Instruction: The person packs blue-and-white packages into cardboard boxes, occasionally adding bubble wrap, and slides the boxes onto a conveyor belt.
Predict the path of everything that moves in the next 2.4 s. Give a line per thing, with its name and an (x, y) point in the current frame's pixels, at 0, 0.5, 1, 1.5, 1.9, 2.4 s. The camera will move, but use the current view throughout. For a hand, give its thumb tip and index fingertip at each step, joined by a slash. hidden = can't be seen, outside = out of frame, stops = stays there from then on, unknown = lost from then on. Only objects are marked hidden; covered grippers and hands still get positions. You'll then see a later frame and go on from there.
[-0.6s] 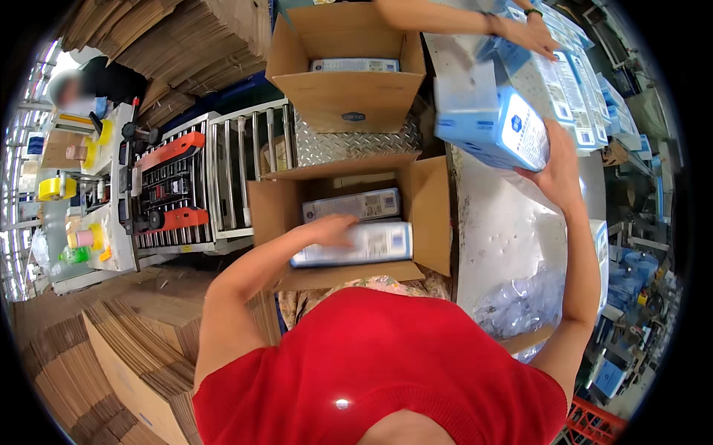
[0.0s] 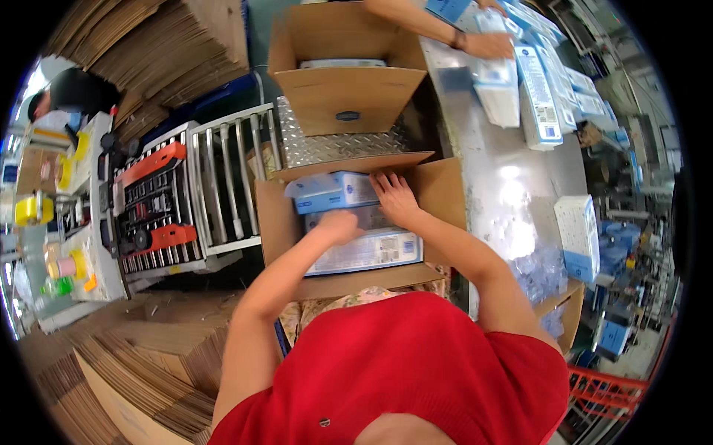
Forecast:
small clear plastic piece: hidden hidden hidden (523, 221) (447, 210) hidden
left hand: (362, 234)/(349, 228) (346, 199)/(352, 176) (331, 201)/(351, 178) (398, 203)/(395, 201) (451, 198)/(449, 205) (344, 218)/(350, 214)
right hand: (379, 201)/(370, 178) (437, 194)/(438, 187) (522, 266)/(524, 261) (531, 223)/(531, 216) (483, 206)/(480, 196) (530, 219)/(535, 217)

